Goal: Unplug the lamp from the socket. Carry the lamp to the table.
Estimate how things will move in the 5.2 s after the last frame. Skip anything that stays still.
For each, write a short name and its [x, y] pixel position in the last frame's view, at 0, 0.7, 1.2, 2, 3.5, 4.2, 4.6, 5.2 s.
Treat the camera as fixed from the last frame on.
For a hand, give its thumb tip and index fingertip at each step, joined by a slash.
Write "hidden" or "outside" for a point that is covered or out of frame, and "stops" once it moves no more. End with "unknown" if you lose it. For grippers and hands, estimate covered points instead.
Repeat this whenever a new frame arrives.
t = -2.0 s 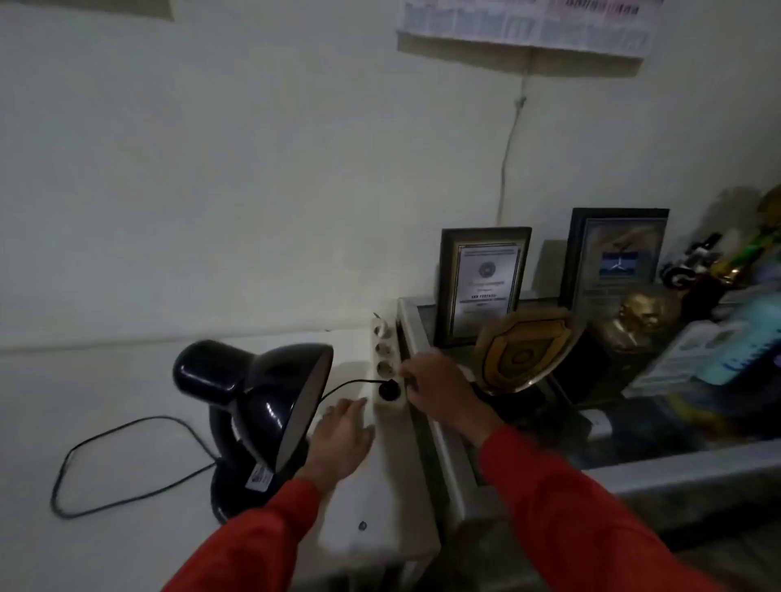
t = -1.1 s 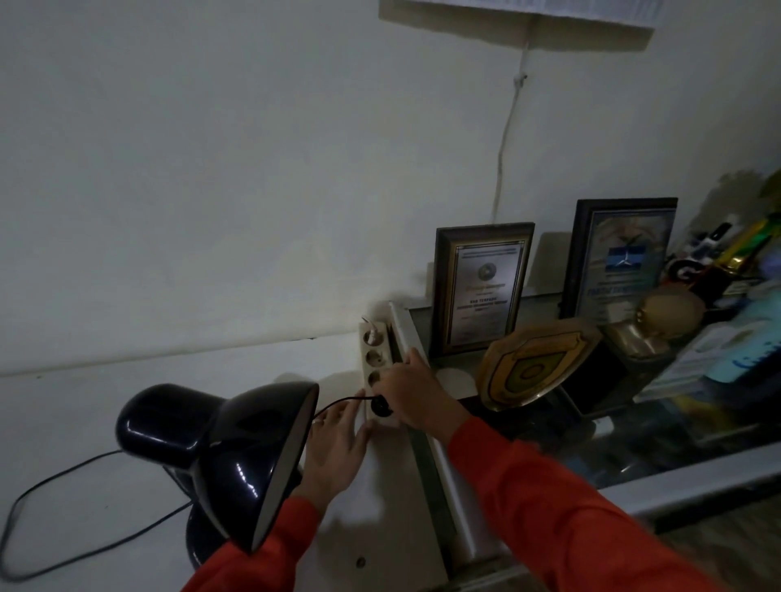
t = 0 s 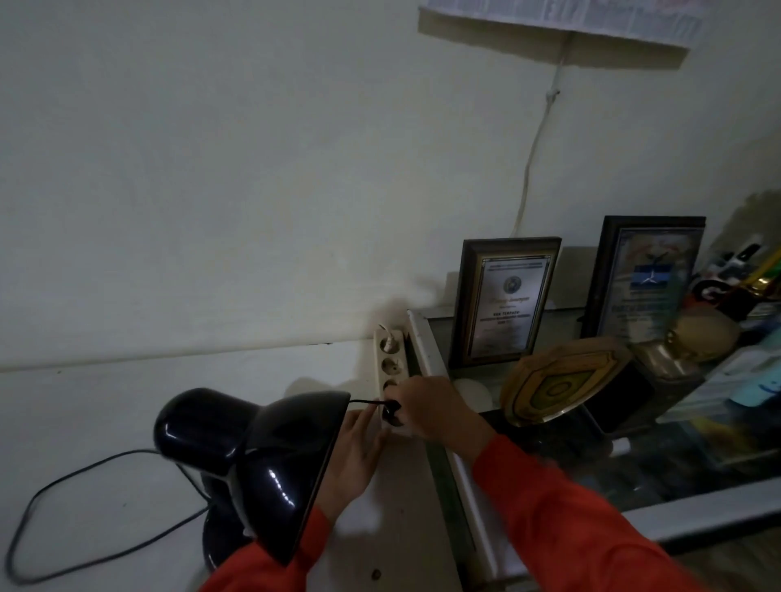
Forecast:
black desk lamp: [250, 476] [250, 476] [250, 476] [259, 479] outside hidden hidden hidden
black lamp plug: [393, 411] [402, 363] [433, 366] [422, 400] hidden hidden hidden hidden
left hand: [385, 430]/[379, 405] [383, 440]/[383, 415] [352, 519]/[372, 501] [222, 449]/[212, 401] outside unknown
right hand: [389, 407]/[389, 396] [402, 378]/[401, 374] [428, 384]/[431, 365] [412, 415]/[422, 396] unknown

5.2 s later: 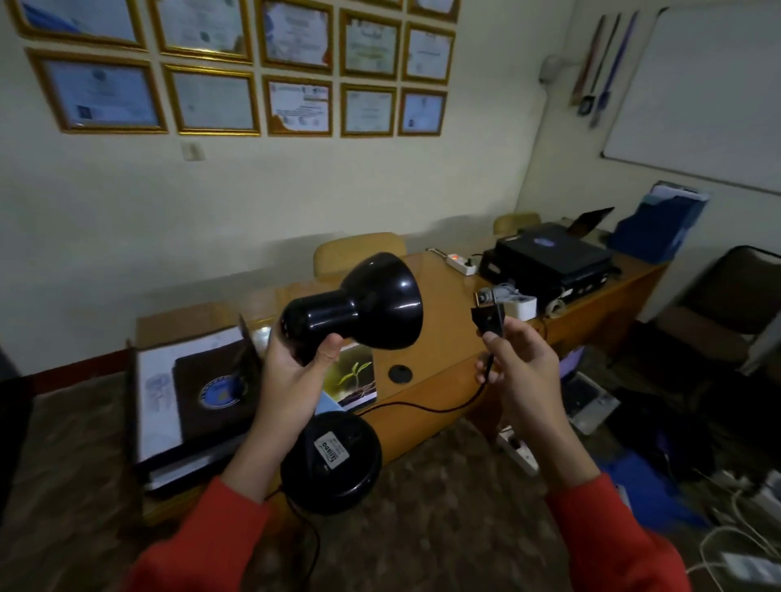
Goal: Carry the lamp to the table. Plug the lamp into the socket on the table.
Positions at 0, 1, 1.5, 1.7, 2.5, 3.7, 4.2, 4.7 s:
black desk lamp: [342, 366] [470, 260] [474, 247] [476, 250] [486, 254] [474, 281] stops
black lamp plug: [488, 319] [540, 232] [528, 218] [526, 217] [528, 202] [493, 220] [473, 232] [465, 254]
left hand: [344, 334]/[327, 311] [469, 245]/[460, 233] [475, 239]/[466, 227] [485, 236]/[465, 237] [492, 248]/[476, 236] [453, 274]/[461, 263] [443, 273]/[439, 271] [445, 282]/[439, 278]
right hand: [485, 333]/[493, 319] [538, 241]/[537, 238] [528, 225]/[529, 218] [525, 224]/[526, 218] [527, 210]/[528, 202] [496, 225]/[492, 220] [477, 234]/[469, 231] [467, 255]/[465, 256]

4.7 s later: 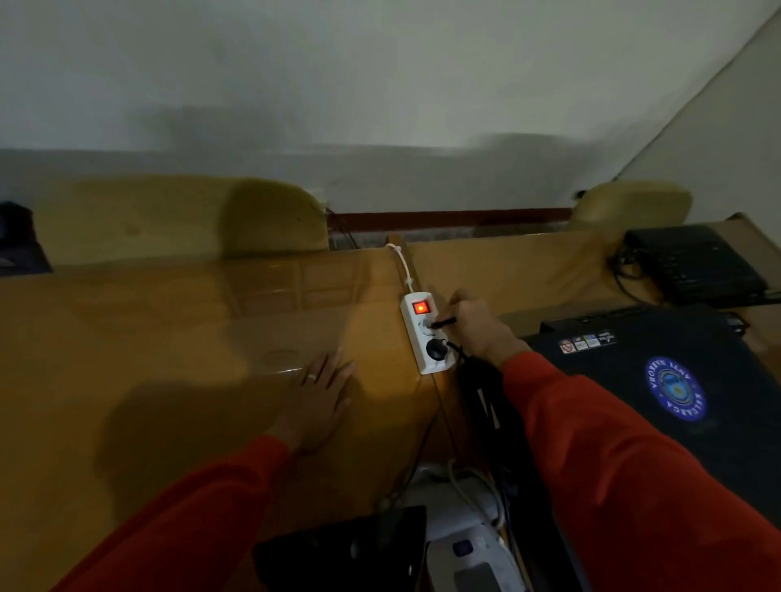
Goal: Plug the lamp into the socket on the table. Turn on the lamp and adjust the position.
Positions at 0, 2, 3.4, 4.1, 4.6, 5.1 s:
black desk lamp: [344, 557] [344, 557] outside outside outside [352, 580]
left hand: [348, 393]/[350, 360] [307, 536]/[309, 508] outside/[325, 589] outside outside outside
right hand: [445, 328]/[444, 322] [462, 487]/[435, 462] outside outside outside outside

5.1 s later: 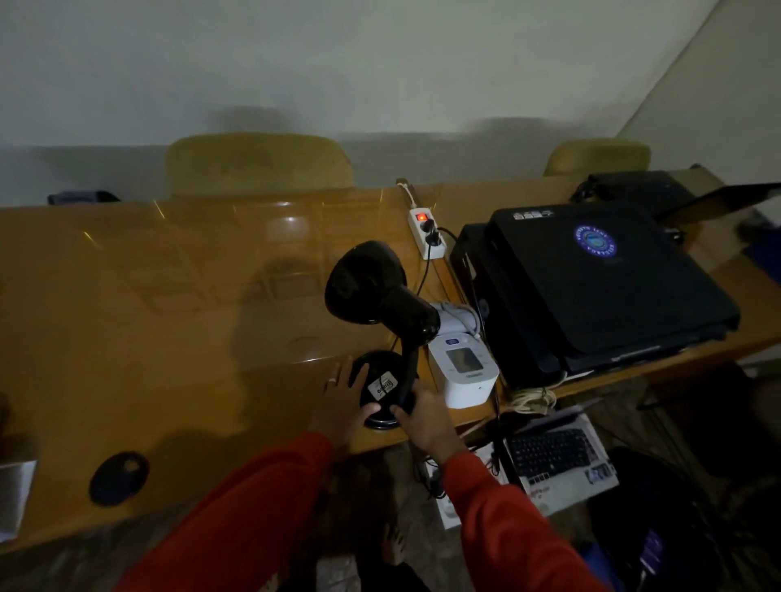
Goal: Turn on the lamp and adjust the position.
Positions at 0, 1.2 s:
left hand: [377, 401]/[364, 361] [358, 413]/[357, 374]

